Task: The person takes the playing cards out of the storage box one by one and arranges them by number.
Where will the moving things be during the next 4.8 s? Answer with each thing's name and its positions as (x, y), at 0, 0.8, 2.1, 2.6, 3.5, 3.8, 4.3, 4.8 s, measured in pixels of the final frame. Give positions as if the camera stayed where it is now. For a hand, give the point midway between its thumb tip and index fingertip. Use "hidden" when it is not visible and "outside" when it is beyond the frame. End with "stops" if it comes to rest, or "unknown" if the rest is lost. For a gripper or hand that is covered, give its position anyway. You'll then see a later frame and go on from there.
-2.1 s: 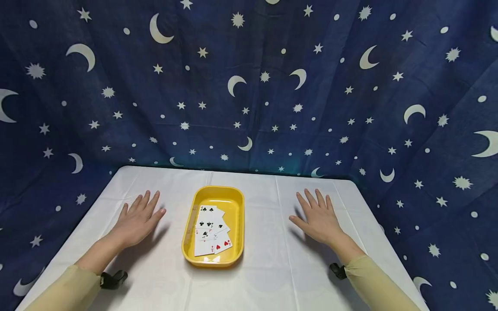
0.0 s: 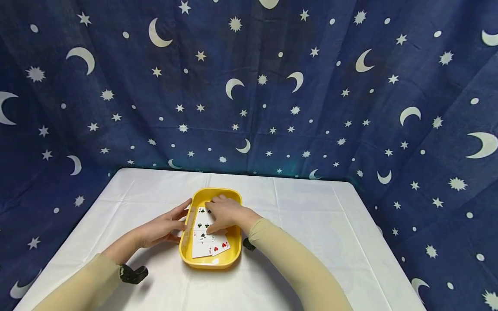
four of clubs card: (204, 219) (203, 219) (204, 223) (204, 222) (213, 214) (225, 207) (251, 198) (272, 203)
right hand: (206, 220) (206, 223) (206, 226) (206, 225) (214, 217) (225, 210) (252, 201) (273, 204)

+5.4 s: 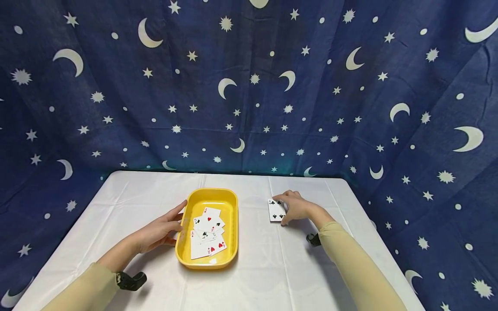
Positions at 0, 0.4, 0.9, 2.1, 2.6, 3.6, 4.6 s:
right hand: (278, 212) (278, 215) (278, 215) (253, 198) (227, 203) (207, 220) (211, 225)

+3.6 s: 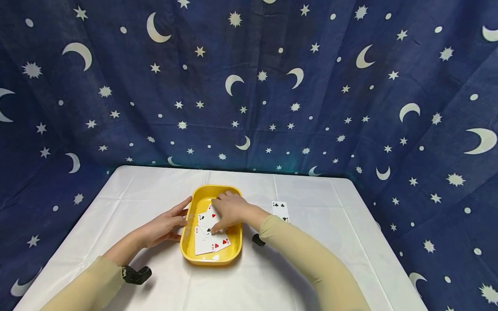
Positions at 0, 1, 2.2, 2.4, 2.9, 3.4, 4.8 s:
ace of hearts card: (213, 216) (213, 216) (221, 206) (228, 204) (258, 204) (279, 222) (284, 239)
right hand: (212, 217) (216, 222) (222, 209) (229, 206) (260, 206) (282, 224) (287, 241)

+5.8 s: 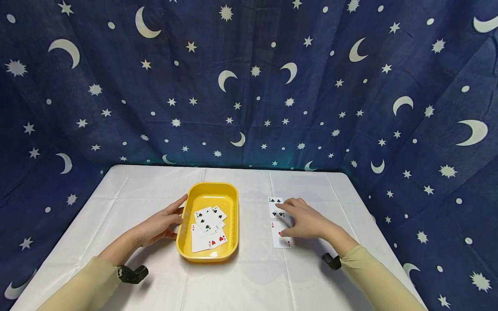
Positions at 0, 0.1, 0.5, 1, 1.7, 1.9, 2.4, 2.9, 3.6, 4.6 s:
four of spades card: (216, 216) (216, 216) (216, 216) (216, 216) (216, 216) (216, 216) (208, 217) (209, 219) (209, 220) (230, 202)
right hand: (280, 220) (277, 216) (258, 204) (228, 205) (215, 222) (213, 224) (213, 224) (213, 226) (213, 227) (232, 204)

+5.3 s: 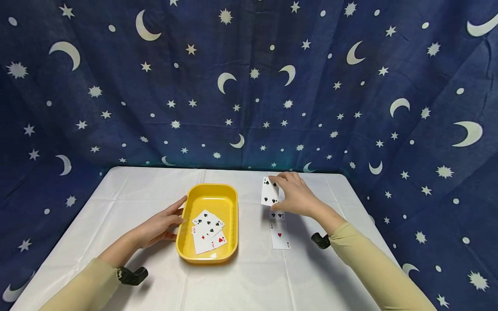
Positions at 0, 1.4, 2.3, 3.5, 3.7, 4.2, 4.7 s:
four of spades card: (271, 192) (297, 207) stops
right hand: (272, 193) (299, 208) (298, 211) (296, 202) (293, 197) (275, 189) (242, 193)

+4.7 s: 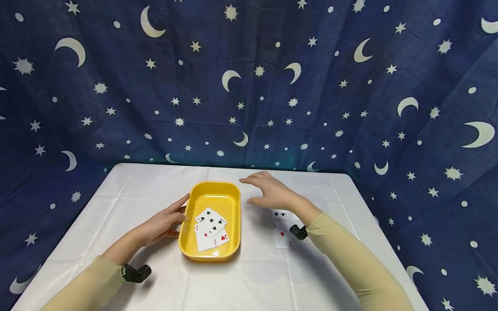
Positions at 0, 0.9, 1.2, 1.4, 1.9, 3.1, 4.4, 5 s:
five of spades card: (211, 220) (211, 220) (211, 221) (211, 222) (212, 225) (225, 205) (285, 237) (288, 266)
right hand: (245, 192) (214, 221) (213, 221) (212, 222) (214, 222) (227, 207) (289, 240) (292, 269)

